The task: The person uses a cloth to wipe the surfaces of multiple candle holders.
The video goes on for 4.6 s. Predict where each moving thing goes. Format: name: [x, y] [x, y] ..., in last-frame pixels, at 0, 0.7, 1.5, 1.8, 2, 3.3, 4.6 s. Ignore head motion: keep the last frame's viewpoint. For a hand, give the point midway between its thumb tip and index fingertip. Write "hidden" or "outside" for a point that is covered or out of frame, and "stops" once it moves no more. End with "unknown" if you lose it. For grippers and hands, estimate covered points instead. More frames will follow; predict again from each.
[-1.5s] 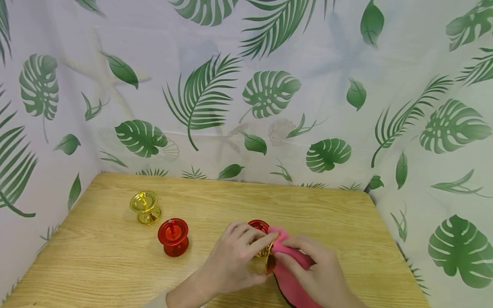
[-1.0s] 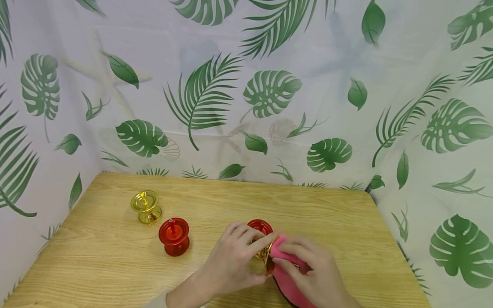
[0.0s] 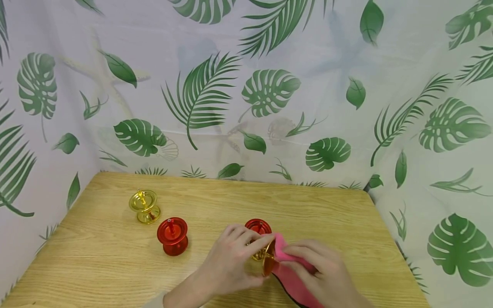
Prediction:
pink cloth with black trim: [296, 271] [303, 270] [285, 268] [287, 275] [287, 277] [292, 274] [297, 272]
left hand: [278, 247] [274, 243] [273, 240] [272, 239] [272, 238] [274, 243] [275, 238]
right hand: [287, 250] [300, 233] [276, 250] [275, 247] [275, 244] [290, 243] [300, 244]

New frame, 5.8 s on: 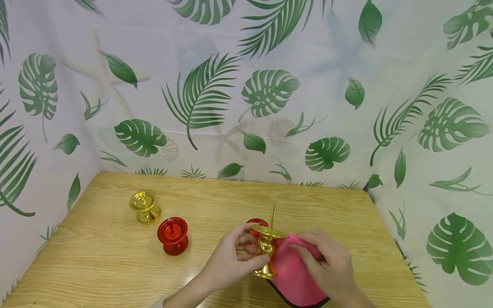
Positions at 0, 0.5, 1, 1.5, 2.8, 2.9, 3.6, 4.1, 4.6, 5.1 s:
gold candle holder: [266, 246] [265, 245] [263, 245] [263, 245] [260, 242] [259, 240] [264, 245] [272, 258] [277, 265] [279, 268]
pink cloth with black trim: [297, 272] [294, 271] [296, 273] [294, 271] [291, 274] [289, 274] [300, 269] [311, 263] [309, 264] [297, 250]
left hand: [272, 234] [270, 233] [270, 233] [269, 234] [271, 226] [271, 225] [270, 239] [276, 249] [281, 254] [285, 256]
right hand: [296, 236] [292, 238] [278, 235] [288, 236] [291, 243] [292, 243] [307, 235] [307, 223] [292, 231] [296, 252]

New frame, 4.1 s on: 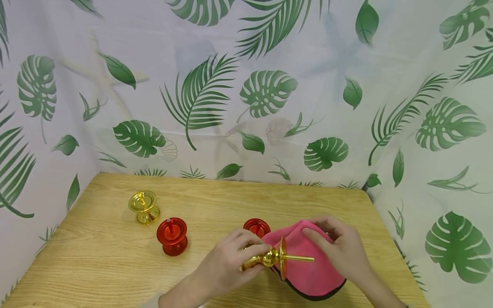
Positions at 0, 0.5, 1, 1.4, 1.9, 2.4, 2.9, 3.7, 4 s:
gold candle holder: [270, 258] [276, 264] [278, 268] [272, 260] [277, 263] [273, 255] [267, 237] [268, 241] [270, 241]
pink cloth with black trim: [310, 263] [307, 263] [295, 249] [309, 245] [311, 266] [306, 263] [288, 259] [289, 257] [288, 264]
left hand: [274, 249] [280, 253] [284, 255] [282, 250] [281, 252] [279, 248] [275, 232] [273, 224] [276, 224]
right hand: [306, 223] [290, 231] [294, 252] [293, 264] [294, 242] [309, 221] [309, 221] [303, 226] [295, 228]

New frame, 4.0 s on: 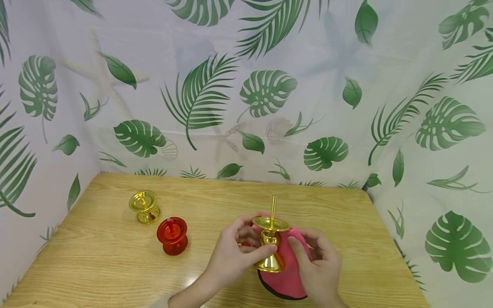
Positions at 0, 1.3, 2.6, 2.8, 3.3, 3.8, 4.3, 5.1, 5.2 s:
gold candle holder: [270, 240] [271, 241] [268, 243] [268, 244] [254, 235] [232, 213] [227, 207] [215, 205] [215, 205]
pink cloth with black trim: [288, 263] [292, 263] [295, 255] [295, 262] [299, 262] [312, 262] stops
left hand: [276, 224] [272, 220] [271, 225] [271, 227] [258, 220] [237, 205] [233, 199] [221, 198] [222, 198]
right hand: [294, 227] [296, 228] [288, 240] [292, 237] [302, 230] [320, 223] stops

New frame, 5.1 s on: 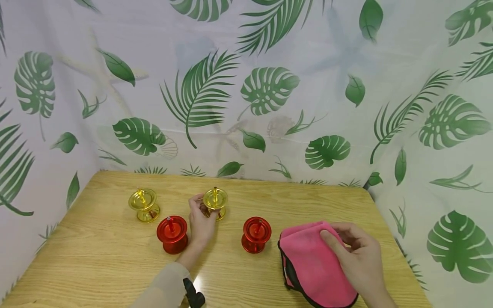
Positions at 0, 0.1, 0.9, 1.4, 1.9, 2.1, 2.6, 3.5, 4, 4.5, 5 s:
red candle holder: [173, 234] [173, 234] [173, 234] [173, 234] [173, 234] [173, 234] [173, 234] [178, 232] [196, 230] [228, 238] [256, 251]
pink cloth with black trim: [315, 264] [315, 264] [311, 264] [313, 264] [313, 264] [312, 264] [312, 264] [313, 264] [311, 264] [300, 266] [300, 272]
left hand: [222, 197] [222, 197] [226, 207] [215, 225] [182, 216] [184, 218] [186, 224] [194, 222] [214, 220] [247, 229] [273, 243]
right hand: [324, 221] [324, 221] [319, 221] [321, 222] [321, 221] [321, 221] [320, 221] [321, 223] [320, 223] [307, 226] [291, 231]

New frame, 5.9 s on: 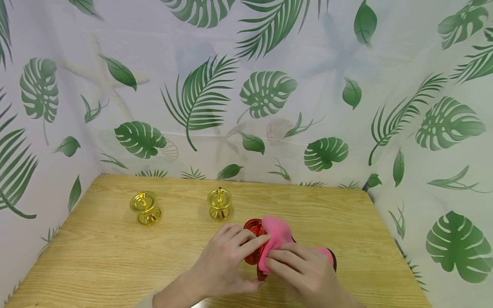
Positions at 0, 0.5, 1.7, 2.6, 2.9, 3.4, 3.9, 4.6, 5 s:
red candle holder: [256, 255] [256, 254] [245, 250] [250, 247] [253, 246] [251, 249] [249, 248] [251, 250] [253, 252]
pink cloth with black trim: [283, 248] [285, 267] [290, 266] [273, 269] [272, 273] [274, 270] [285, 269] [279, 262] [280, 265]
left hand: [274, 251] [271, 248] [263, 242] [266, 238] [266, 235] [268, 240] [267, 240] [269, 244] [271, 244]
right hand: [273, 256] [277, 250] [293, 239] [268, 250] [270, 244] [273, 251] [290, 244] [273, 259] [277, 259]

